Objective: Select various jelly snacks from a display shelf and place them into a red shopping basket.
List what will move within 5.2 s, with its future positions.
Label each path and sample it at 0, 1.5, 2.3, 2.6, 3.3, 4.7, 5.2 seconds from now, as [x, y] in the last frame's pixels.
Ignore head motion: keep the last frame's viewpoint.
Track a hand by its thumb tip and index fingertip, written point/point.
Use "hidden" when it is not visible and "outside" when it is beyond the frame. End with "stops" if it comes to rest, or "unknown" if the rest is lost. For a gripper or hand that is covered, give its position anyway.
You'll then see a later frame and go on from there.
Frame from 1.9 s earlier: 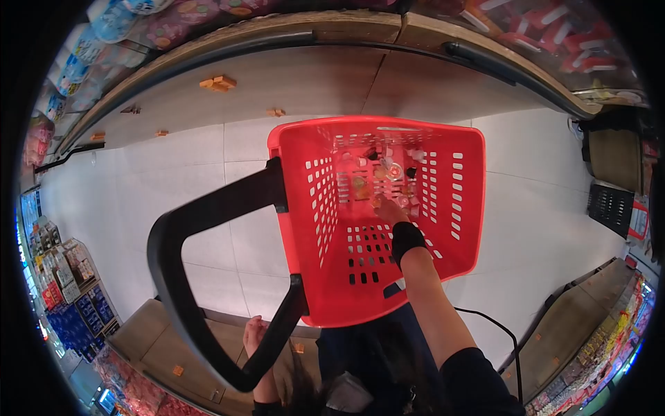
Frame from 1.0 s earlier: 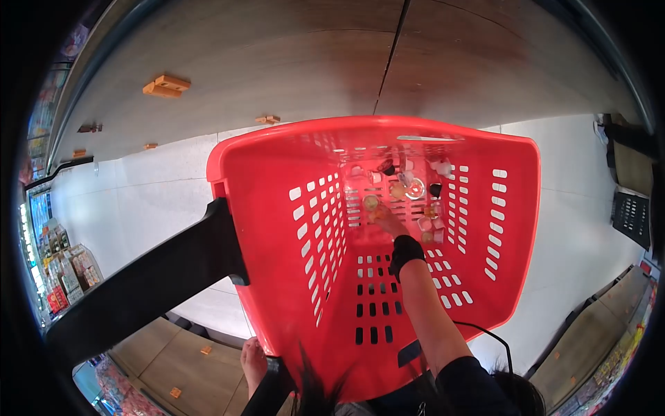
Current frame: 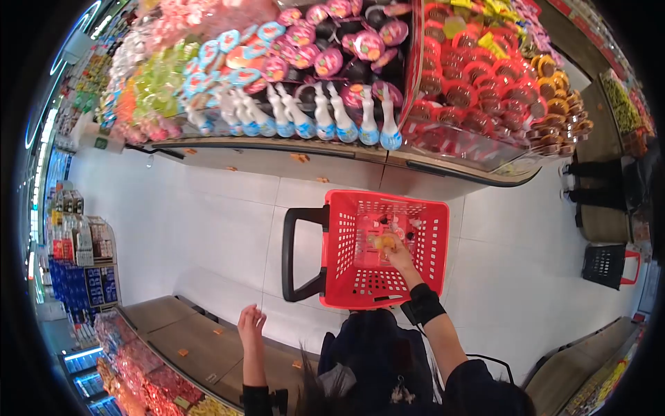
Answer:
yellow jelly cup: [384, 242] [169, 331] [115, 316] [103, 286] [88, 188] [92, 140] [95, 129]
left hand: [250, 307]/[254, 304] [175, 345]/[159, 325] [114, 310]/[120, 296] [106, 291]/[111, 270] [86, 192]/[100, 181] [89, 143]/[96, 136] [93, 135]/[98, 127]
right hand: [383, 244]/[385, 233] [183, 368]/[148, 328] [118, 324]/[101, 308] [104, 296]/[90, 278] [87, 194]/[80, 175] [94, 143]/[90, 131] [97, 132]/[93, 121]

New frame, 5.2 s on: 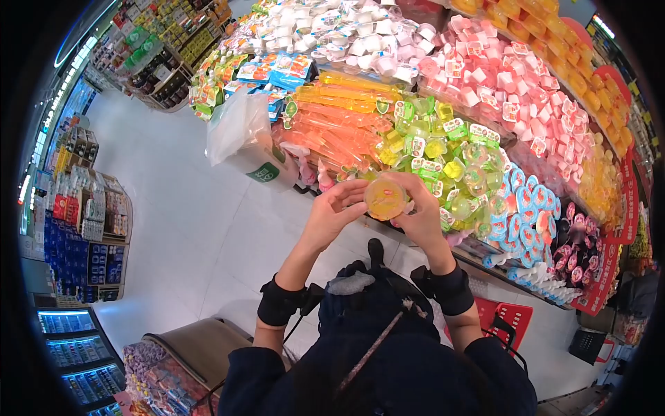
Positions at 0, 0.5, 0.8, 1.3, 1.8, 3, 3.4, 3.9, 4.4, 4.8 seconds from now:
yellow jelly cup: [386, 198] [405, 168] [410, 155] [409, 145] [416, 141] [419, 151] [415, 160] stops
left hand: [365, 204]/[365, 180] [386, 172]/[385, 154] unknown
right hand: [385, 205]/[390, 175] [405, 176]/[410, 148] [410, 163]/[414, 137] [411, 153]/[414, 126] [418, 145]/[413, 137] [420, 162]/[421, 134] [417, 166]/[419, 140] [413, 166]/[415, 140] stops

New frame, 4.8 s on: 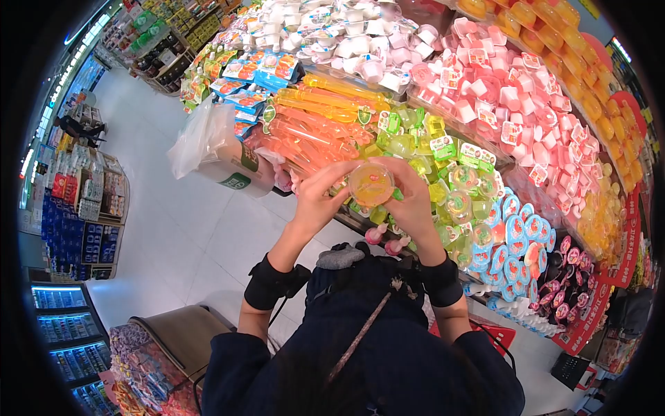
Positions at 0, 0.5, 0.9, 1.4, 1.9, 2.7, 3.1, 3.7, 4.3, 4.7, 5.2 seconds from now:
yellow jelly cup: [371, 183] [377, 177] [385, 170] [371, 153] [348, 117] [351, 37] [347, 4] outside outside outside outside
left hand: [353, 184]/[355, 161] [353, 182]/[358, 157] [363, 184]/[361, 156] [365, 184]/[357, 155] [354, 158]/[347, 134] [328, 138]/[328, 118] [315, 135]/[317, 120] [312, 127]/[316, 113] [316, 115]/[318, 102] [318, 106]/[319, 94] [313, 97]/[314, 87]
right hand: [374, 189]/[376, 160] [376, 185]/[379, 156] [383, 183]/[386, 153] [375, 180]/[379, 150] [363, 157]/[367, 135] [380, 86]/[391, 67] [386, 37]/[395, 21] outside outside outside outside

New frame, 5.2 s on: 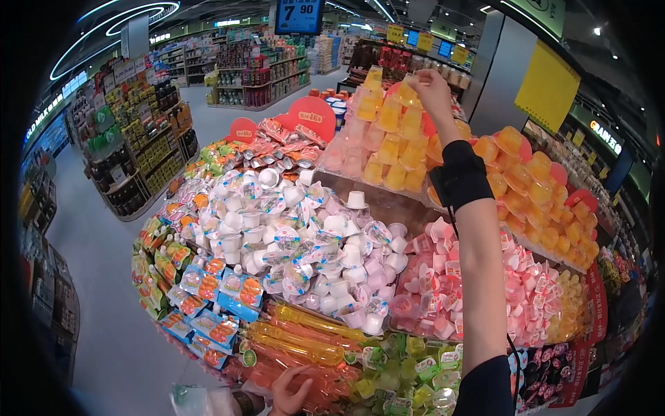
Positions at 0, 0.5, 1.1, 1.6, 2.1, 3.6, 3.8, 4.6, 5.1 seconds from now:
left hand: [309, 380]/[306, 368] [307, 377]/[304, 364] [307, 377]/[305, 364] [306, 376]/[303, 362] [302, 376]/[299, 362] [323, 402]/[324, 390] [331, 403]/[333, 392] outside outside
right hand: [408, 79]/[418, 72] [405, 81]/[415, 73] [405, 81]/[418, 77] [410, 80]/[423, 76] [426, 85]/[438, 81] [421, 321]/[426, 299] [422, 359]/[428, 338] outside outside

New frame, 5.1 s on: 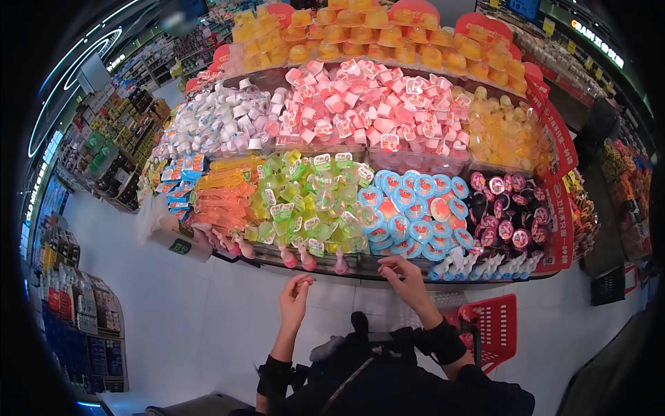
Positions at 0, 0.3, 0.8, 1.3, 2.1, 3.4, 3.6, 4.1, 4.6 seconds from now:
left hand: [306, 280]/[306, 272] [315, 326]/[316, 319] [359, 380]/[361, 373] [436, 394]/[437, 388] [467, 412]/[466, 407] [449, 380]/[445, 378] [447, 376]/[445, 376] [433, 370]/[431, 369] [429, 370]/[428, 369]
right hand: [385, 268]/[382, 260] [400, 313]/[398, 306] [458, 358]/[457, 353] [510, 351]/[508, 348] [495, 361]/[495, 360] [478, 338]/[479, 329] [476, 334]/[477, 324] [465, 322]/[465, 312] [465, 319]/[465, 315]

